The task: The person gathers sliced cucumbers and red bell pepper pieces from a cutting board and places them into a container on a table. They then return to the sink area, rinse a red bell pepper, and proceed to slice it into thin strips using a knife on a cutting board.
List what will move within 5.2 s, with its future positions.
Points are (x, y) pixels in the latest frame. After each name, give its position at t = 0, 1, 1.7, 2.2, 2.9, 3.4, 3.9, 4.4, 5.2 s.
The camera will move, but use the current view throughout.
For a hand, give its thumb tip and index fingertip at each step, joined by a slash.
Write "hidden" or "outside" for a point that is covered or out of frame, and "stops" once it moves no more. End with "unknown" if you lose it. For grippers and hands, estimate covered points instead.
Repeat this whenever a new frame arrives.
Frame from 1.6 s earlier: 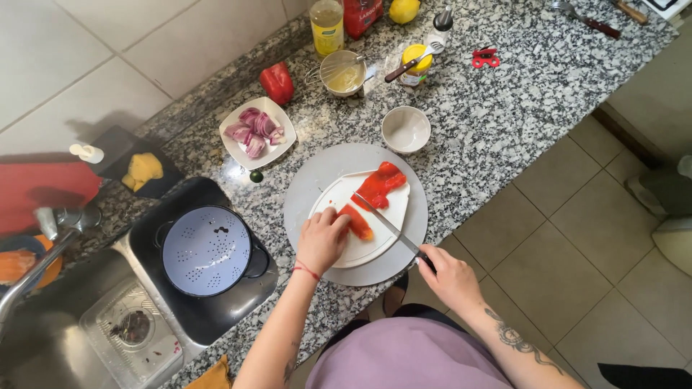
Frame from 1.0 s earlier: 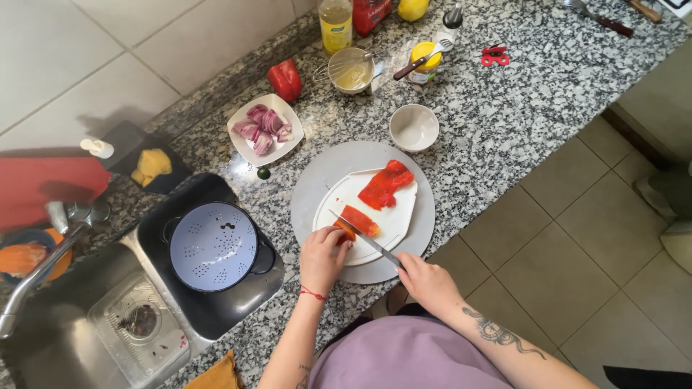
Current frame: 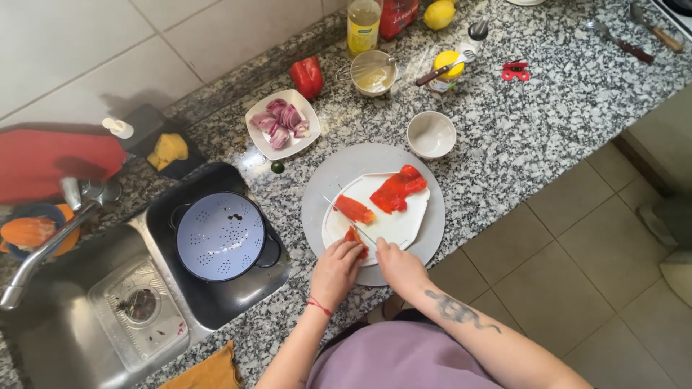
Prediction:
kitchen knife with black handle: (363, 233) (408, 242) (407, 237) (428, 221) (414, 237) (408, 237) (394, 236) (399, 229) (390, 233)
long red bell pepper piece: (355, 210) (404, 208) (382, 202) (386, 207) (391, 219) (383, 213) (376, 210) stops
left hand: (361, 260)/(364, 247) (381, 218)/(380, 215) (369, 219)/(367, 215) (370, 218)/(378, 216) (366, 215)/(376, 202) (365, 227)/(370, 219) (364, 226)/(367, 212) stops
right hand: (378, 252)/(384, 253) (427, 271)/(431, 261) (429, 268)/(433, 258) (448, 263)/(454, 251) (442, 276)/(442, 262) (428, 269)/(429, 257) (410, 263)/(413, 258) (417, 259)/(420, 254) (404, 257)/(408, 252)

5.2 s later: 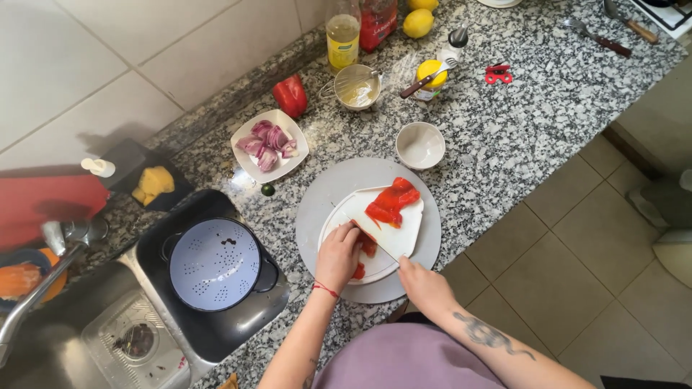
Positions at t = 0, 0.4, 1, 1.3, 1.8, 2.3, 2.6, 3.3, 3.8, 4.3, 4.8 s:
kitchen knife with black handle: (386, 251) (385, 251) (385, 245) (369, 236) (384, 252) (368, 235) (376, 251) (381, 245) (354, 229) (375, 253) (375, 249)
right hand: (403, 274)/(406, 269) (405, 279)/(409, 269) (407, 277)/(413, 270) (386, 264)/(391, 258) (403, 282)/(405, 268) (382, 265)/(386, 261) (395, 283)/(404, 280) (398, 276)/(404, 269) (367, 255)/(370, 252) (390, 281)/(399, 274) (393, 276)/(397, 269)

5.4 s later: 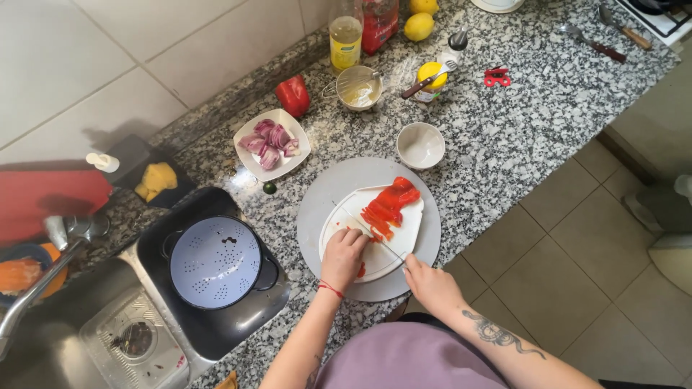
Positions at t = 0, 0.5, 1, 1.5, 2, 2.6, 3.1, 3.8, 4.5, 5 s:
kitchen knife with black handle: (387, 246) (381, 250) (357, 231) (374, 246) (369, 237) (354, 229) (376, 254) (384, 259) (363, 243) (371, 242)
long red bell pepper piece: (370, 239) (359, 235) (355, 230) (359, 239) (356, 238) (356, 236) (356, 235) hidden hidden hidden
small red bell pepper piece: (361, 269) (361, 269) (361, 269) (361, 269) (361, 269) (361, 269) (361, 269) (359, 255) stops
left hand: (365, 242)/(367, 239) (353, 240)/(353, 237) (358, 239)/(355, 236) (356, 240)/(354, 237) (356, 239)/(353, 237) (355, 240)/(353, 239) (336, 254)/(329, 241) (351, 260)/(356, 248) (356, 255)/(354, 247) (356, 253)/(353, 241)
right hand: (406, 273)/(411, 268) (397, 275)/(402, 269) (375, 252)/(377, 251) (390, 274)/(396, 268) (388, 262)/(392, 260) (369, 254)/(375, 251) (396, 278)/(402, 273) (405, 286)/(414, 283) (394, 266)/(389, 259) (401, 267)/(399, 261)

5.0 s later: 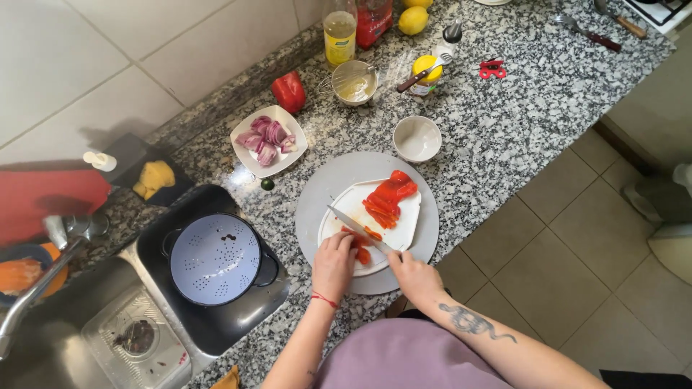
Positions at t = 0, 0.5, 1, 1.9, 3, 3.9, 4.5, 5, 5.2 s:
kitchen knife with black handle: (371, 239) (397, 230) (405, 242) (423, 226) (349, 254) (400, 241) (386, 249) (358, 228) (386, 236)
small red bell pepper piece: (361, 252) (374, 234) (357, 250) (357, 250) (357, 250) (361, 233) (360, 244) stops
tiny orange-red pepper scrap: hidden hidden hidden (354, 223) (165, 379) (125, 346) stops
left hand: (356, 250)/(353, 238) (371, 239)/(373, 228) (356, 224)/(355, 216) (356, 229)/(354, 227) (172, 382)/(165, 374) (360, 247)/(363, 235) (353, 242)/(357, 233) stops
right hand: (401, 263)/(399, 257) (416, 258)/(420, 247) (433, 265)/(424, 242) (449, 260)/(448, 242) (367, 272)/(367, 260) (422, 266)/(422, 256) (409, 273)/(411, 268) (383, 252)/(383, 250) (409, 264)/(411, 260)

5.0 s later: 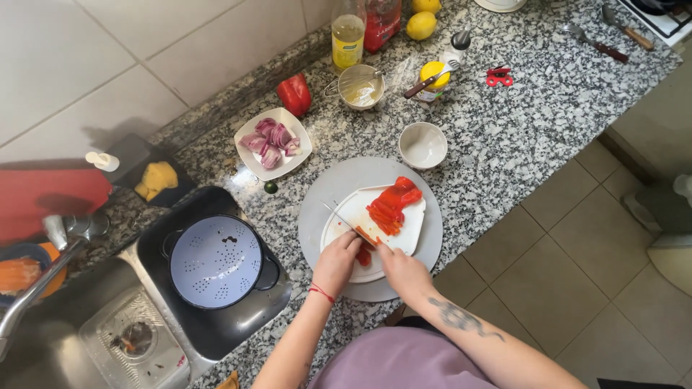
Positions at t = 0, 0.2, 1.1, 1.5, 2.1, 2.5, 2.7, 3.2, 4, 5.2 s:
kitchen knife with black handle: (363, 234) (391, 243) (379, 248) (353, 228) (358, 232) (383, 240) (368, 247) (377, 247) (373, 246) (350, 228)
right hand: (388, 259)/(387, 257) (414, 272)/(416, 268) (398, 272)/(402, 271) (370, 252)/(372, 248) (376, 259)/(379, 256) (399, 269)/(403, 267) (387, 270)/(391, 270) (393, 273)/(399, 270) (392, 269)/(396, 266) (366, 257)/(371, 255)

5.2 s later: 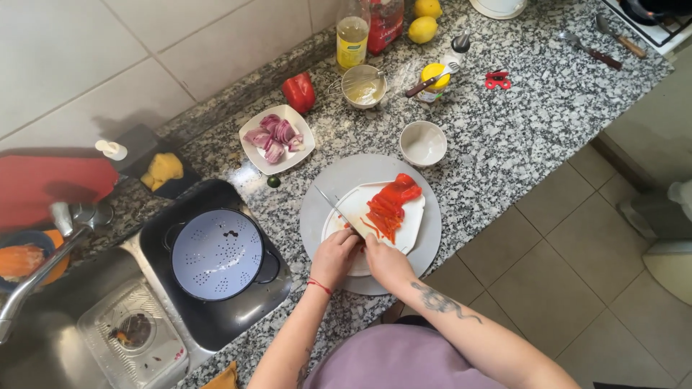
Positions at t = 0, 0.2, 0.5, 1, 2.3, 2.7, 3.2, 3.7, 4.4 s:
kitchen knife with black handle: (351, 221) (366, 235) (368, 242) (357, 227) (372, 241) (352, 228) (363, 242) (380, 240) (368, 255)
large red bell pepper piece: (400, 191) (400, 191) (400, 191) (400, 191) (400, 191) (400, 191) (400, 191) (400, 191) (415, 190)
left hand: (361, 245)/(359, 241) (361, 243)/(358, 241) (358, 242)/(356, 240) (358, 244)/(357, 239) (354, 243)/(354, 241) (354, 242)/(353, 241) (353, 242)/(352, 240) (368, 228)/(363, 227) (407, 194)/(408, 192)
right hand: (366, 250)/(372, 248) (382, 264)/(386, 261) (383, 268)/(390, 265) (373, 257)/(376, 252) (385, 267)/(391, 261) (370, 254)/(373, 252) (379, 265)/(385, 264) (393, 260)/(395, 254) (396, 271)/(397, 272)

